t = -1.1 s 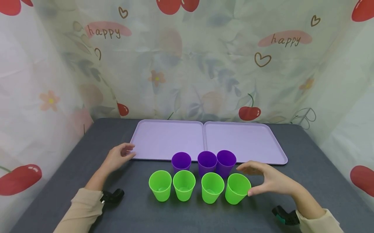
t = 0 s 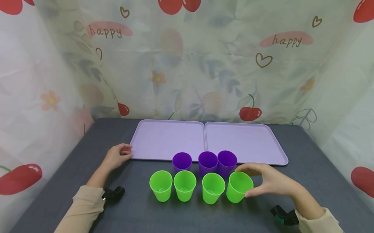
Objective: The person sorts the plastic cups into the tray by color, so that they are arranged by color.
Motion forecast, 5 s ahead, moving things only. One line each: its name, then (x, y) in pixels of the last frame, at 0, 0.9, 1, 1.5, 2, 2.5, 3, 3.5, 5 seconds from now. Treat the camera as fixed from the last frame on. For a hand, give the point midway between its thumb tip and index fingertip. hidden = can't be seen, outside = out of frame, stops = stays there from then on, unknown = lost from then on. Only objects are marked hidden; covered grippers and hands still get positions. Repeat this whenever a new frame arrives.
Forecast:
green plastic cup: (239, 187) (241, 163) (239, 160) (224, 147) (207, 138) (190, 134) (174, 133) (161, 135) (146, 145)
right hand: (238, 180) (242, 157) (240, 154) (226, 142) (207, 134) (190, 130) (174, 128) (161, 130) (147, 139)

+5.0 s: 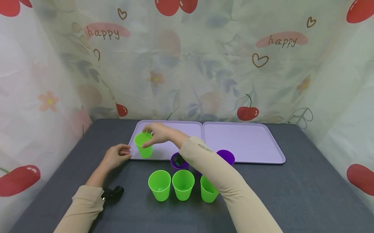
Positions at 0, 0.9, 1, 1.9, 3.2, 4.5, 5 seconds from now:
green plastic cup: (209, 190) (209, 190) (209, 190) (209, 190) (209, 190) (211, 187) (215, 180)
right hand: (145, 139) (146, 133) (146, 132) (185, 136) (215, 171) (212, 179) (216, 173)

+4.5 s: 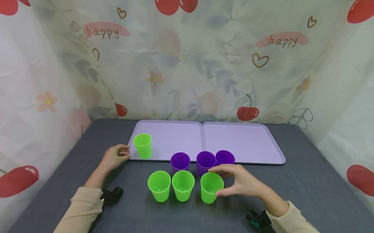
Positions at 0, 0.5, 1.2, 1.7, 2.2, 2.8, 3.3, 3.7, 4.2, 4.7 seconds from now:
green plastic cup: (211, 188) (216, 181) (220, 173) (220, 164) (217, 151) (213, 136) (204, 131) (195, 131) (186, 131) (179, 132)
right hand: (212, 179) (216, 174) (220, 166) (222, 157) (219, 144) (215, 130) (206, 125) (196, 126) (187, 126) (180, 126)

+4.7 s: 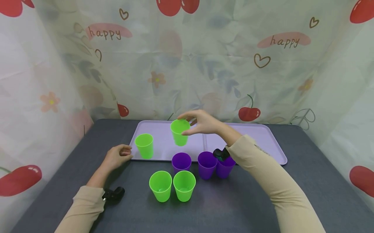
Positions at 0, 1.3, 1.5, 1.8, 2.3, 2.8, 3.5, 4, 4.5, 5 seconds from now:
green plastic cup: (180, 132) (166, 139) (164, 141) (163, 145) stops
right hand: (181, 126) (166, 132) (164, 134) (163, 138) (162, 139) (163, 139) (168, 131) (185, 137) (195, 149) (196, 162)

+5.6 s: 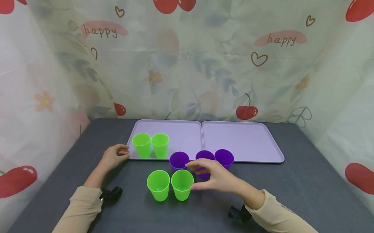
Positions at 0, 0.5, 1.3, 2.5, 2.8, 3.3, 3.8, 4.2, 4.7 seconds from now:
green plastic cup: (182, 185) (182, 185) (182, 185) (189, 175) (190, 169) (196, 158) (198, 149) (199, 143) (198, 138)
right hand: (189, 174) (185, 178) (183, 178) (190, 169) (193, 163) (198, 152) (201, 143) (201, 138) (200, 132)

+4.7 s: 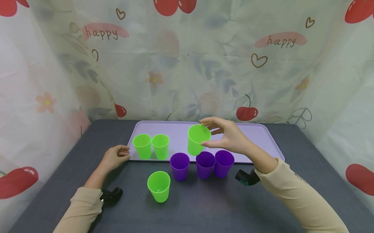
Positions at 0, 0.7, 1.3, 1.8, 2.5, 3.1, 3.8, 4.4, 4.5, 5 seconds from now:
green plastic cup: (198, 139) (193, 135) (188, 135) (184, 136) (181, 140) (179, 143) stops
right hand: (201, 133) (195, 129) (189, 128) (186, 129) (182, 133) (180, 136) (179, 138) (181, 129) (182, 129) (189, 141)

